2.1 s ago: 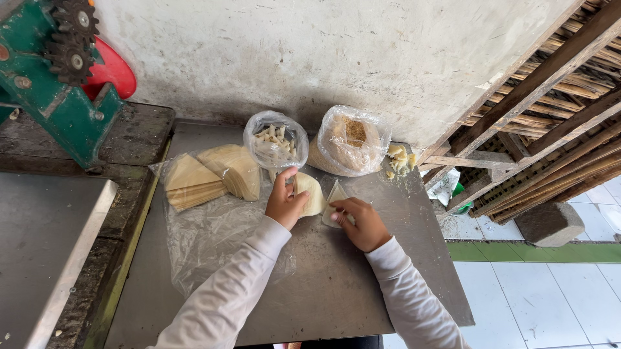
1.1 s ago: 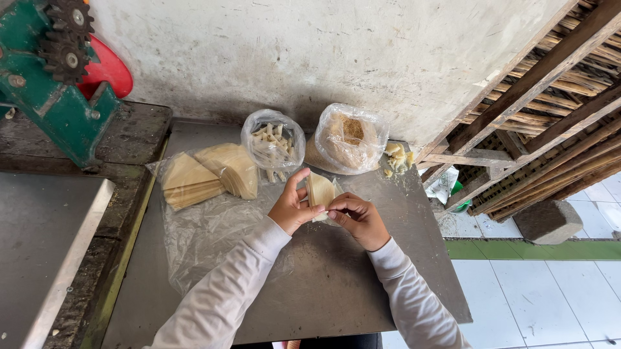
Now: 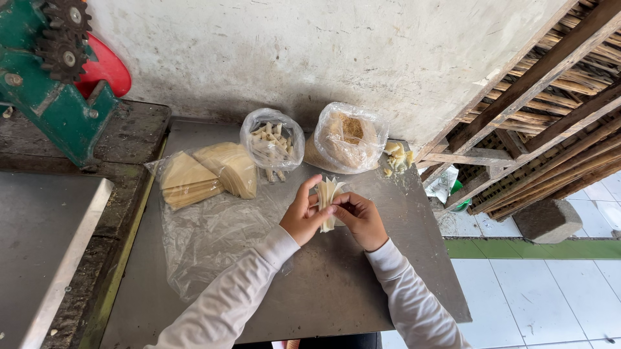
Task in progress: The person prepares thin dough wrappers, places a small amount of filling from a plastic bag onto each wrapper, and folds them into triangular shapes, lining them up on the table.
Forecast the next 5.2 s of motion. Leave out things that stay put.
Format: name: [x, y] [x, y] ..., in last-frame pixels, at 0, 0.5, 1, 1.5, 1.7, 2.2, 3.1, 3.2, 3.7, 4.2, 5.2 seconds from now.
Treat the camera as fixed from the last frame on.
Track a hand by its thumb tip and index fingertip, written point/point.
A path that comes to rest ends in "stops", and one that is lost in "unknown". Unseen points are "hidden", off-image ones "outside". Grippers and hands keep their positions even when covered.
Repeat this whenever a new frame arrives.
small stack of triangular dough wrappers: [326, 202] [313, 197] [306, 192] [302, 192] [302, 192] [302, 191] [319, 200] [321, 200] [322, 206] [324, 213] [297, 203]
thin triangular dough wrapper: hidden [347, 187] [382, 180] [333, 210] [339, 212] [339, 212] [339, 212] hidden hidden hidden hidden
thin triangular dough wrapper: hidden hidden hidden hidden hidden hidden hidden hidden [340, 201] [331, 214] [322, 226]
left hand: [331, 209]/[319, 177] [308, 197]/[297, 173] [297, 190]/[291, 167] [298, 187]/[289, 164] [298, 188]/[289, 165] [296, 187]/[288, 165] [311, 197]/[306, 178] [313, 199]/[308, 178] [320, 204]/[311, 178] [323, 208]/[319, 183] [287, 191]/[297, 164]
right hand: [333, 209]/[331, 207] [367, 188]/[359, 183] [379, 190]/[375, 185] [335, 204]/[331, 202] [351, 211]/[349, 203] [362, 217]/[359, 215] [330, 236]/[333, 214] [324, 229]/[326, 220] [329, 215]/[337, 203] [339, 207]/[335, 193] [326, 221]/[328, 213]

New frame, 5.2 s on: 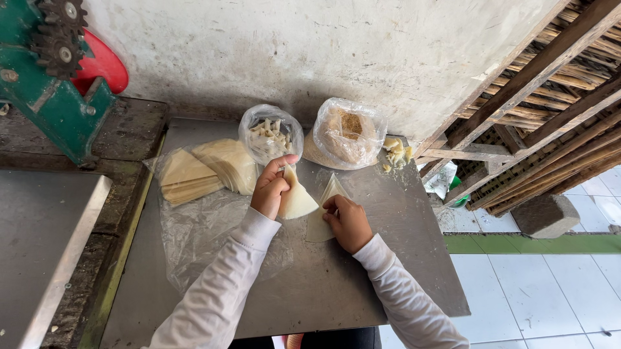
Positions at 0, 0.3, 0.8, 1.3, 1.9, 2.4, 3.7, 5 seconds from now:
small stack of triangular dough wrappers: [296, 198] [296, 196] [297, 198] [298, 197] [299, 199] [299, 198] [325, 207] [330, 217]
thin triangular dough wrapper: [321, 221] [331, 216] [339, 213] [329, 215] [335, 215] [335, 212] [345, 213] [345, 213]
left hand: [286, 186]/[296, 158] [286, 185]/[296, 159] [288, 187]/[297, 161] [288, 186]/[298, 162] [289, 187]/[299, 163] [289, 188]/[299, 164] [321, 202]/[317, 178] [318, 205]/[317, 184]
right hand: [325, 216]/[327, 208] [338, 204]/[340, 200] [350, 202]/[350, 198] [339, 202]/[337, 197] [342, 207]/[342, 201] [347, 205]/[347, 200] [333, 200]/[336, 191] [342, 207]/[347, 202]

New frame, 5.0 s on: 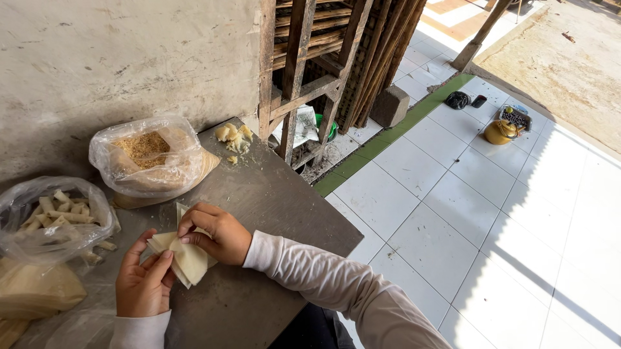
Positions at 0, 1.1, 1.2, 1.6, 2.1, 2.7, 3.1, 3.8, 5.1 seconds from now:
small stack of triangular dough wrappers: [184, 257] [200, 269] [202, 271] [196, 266] [137, 271] [221, 301] [218, 266] hidden [190, 266]
thin triangular dough wrapper: hidden hidden hidden [202, 273] [211, 278] [224, 247] [213, 246] [192, 246] hidden
left hand: [167, 253]/[153, 232] [183, 253]/[186, 235] [183, 253]/[189, 235] [180, 250]/[185, 232] [123, 252]/[129, 228] [231, 264]/[229, 255] [223, 264]/[206, 245] [206, 255]/[179, 249] [175, 262]/[164, 236]
right hand: [183, 242]/[184, 235] [201, 260]/[189, 261] [202, 260]/[191, 261] [211, 258]/[209, 261] [218, 248]/[217, 244] [227, 225]/[222, 221] [222, 231]/[221, 221] [206, 238]/[206, 232] [189, 257]/[181, 245]

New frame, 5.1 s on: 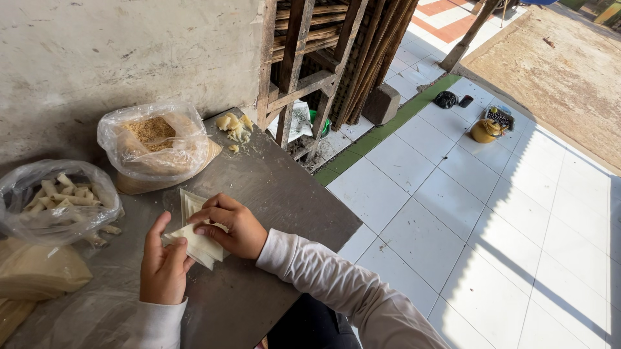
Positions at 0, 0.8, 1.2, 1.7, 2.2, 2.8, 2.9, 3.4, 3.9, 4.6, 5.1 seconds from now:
small stack of triangular dough wrappers: [197, 244] [196, 254] [174, 245] [142, 239] [205, 277] [228, 279] [224, 273] [219, 274] [210, 267] [205, 247] [206, 242]
thin triangular dough wrapper: hidden hidden [198, 240] [209, 237] [230, 240] [226, 237] [223, 236] [217, 234] [217, 236] hidden hidden
left hand: [182, 240]/[170, 215] [184, 241]/[177, 220] [153, 237]/[150, 220] [109, 240]/[109, 219] [225, 249]/[208, 226] [224, 254]/[212, 238] [220, 254]/[205, 237] [214, 252]/[197, 236] [197, 236]/[186, 231] [185, 228]/[185, 218] [176, 228]/[184, 214]
right hand: [198, 234]/[190, 222] [204, 240]/[193, 236] [208, 231]/[204, 223] [230, 226]/[228, 221] [224, 221]/[223, 213] [227, 232]/[228, 220] [223, 230]/[228, 219] [217, 226]/[220, 217] [215, 224]/[217, 216] [209, 240]/[207, 219] [216, 236]/[223, 225]

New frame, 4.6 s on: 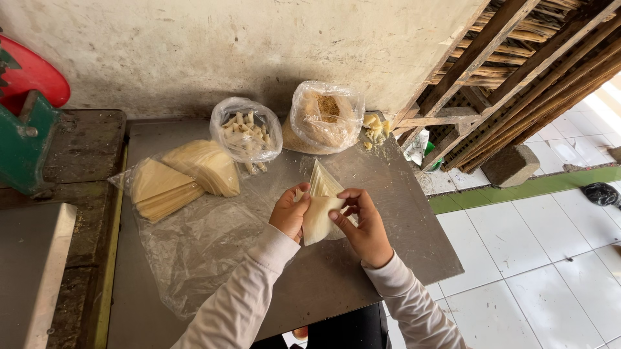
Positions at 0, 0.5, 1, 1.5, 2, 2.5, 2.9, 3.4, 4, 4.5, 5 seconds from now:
small stack of triangular dough wrappers: [318, 218] [322, 215] [294, 200] [298, 200] [301, 202] [317, 209] [299, 200] [298, 200] [327, 211] [332, 212] [298, 189]
thin triangular dough wrapper: hidden [327, 217] [332, 220] [335, 224] [334, 226] [336, 231] [336, 231] hidden hidden hidden hidden
thin triangular dough wrapper: hidden hidden hidden hidden hidden [324, 221] [383, 190] [334, 229] [333, 241] stops
thin triangular dough wrapper: hidden hidden hidden hidden hidden hidden hidden hidden hidden [335, 225] [356, 225]
left hand: [307, 194]/[309, 186] [305, 191]/[314, 183] [276, 180]/[280, 175] [279, 180]/[284, 174] [284, 180]/[289, 174] [306, 211]/[309, 188] [292, 202]/[286, 176] [292, 203]/[285, 175] [312, 211]/[320, 182] [338, 223]/[345, 195] [280, 174]/[286, 164]
right hand: [330, 215]/[337, 198] [334, 214]/[342, 208] [344, 213]/[346, 208] [349, 218]/[345, 213] [346, 222]/[352, 214] [336, 226]/[334, 219] [369, 199]/[368, 196] [339, 241]/[331, 235] [332, 239]/[338, 226] [344, 225]/[349, 214] [375, 219]/[375, 214]

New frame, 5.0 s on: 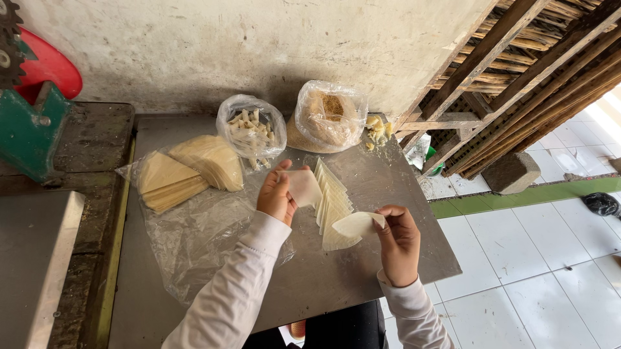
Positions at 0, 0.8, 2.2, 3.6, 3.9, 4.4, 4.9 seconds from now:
small stack of triangular dough wrappers: [302, 187] [321, 200] [339, 244] stops
thin triangular dough wrapper: [358, 224] [336, 242] hidden hidden hidden hidden hidden
left hand: [285, 172]/[290, 162] [310, 184]/[322, 173] [341, 227]/[322, 190] [342, 239]/[313, 201] [342, 239]/[312, 201] unknown
right hand: [377, 219]/[377, 214] [338, 224]/[346, 203] [404, 167]/[395, 159] [359, 222]/[333, 214] [357, 230]/[330, 227] [353, 205]/[323, 199] [387, 157]/[365, 141]

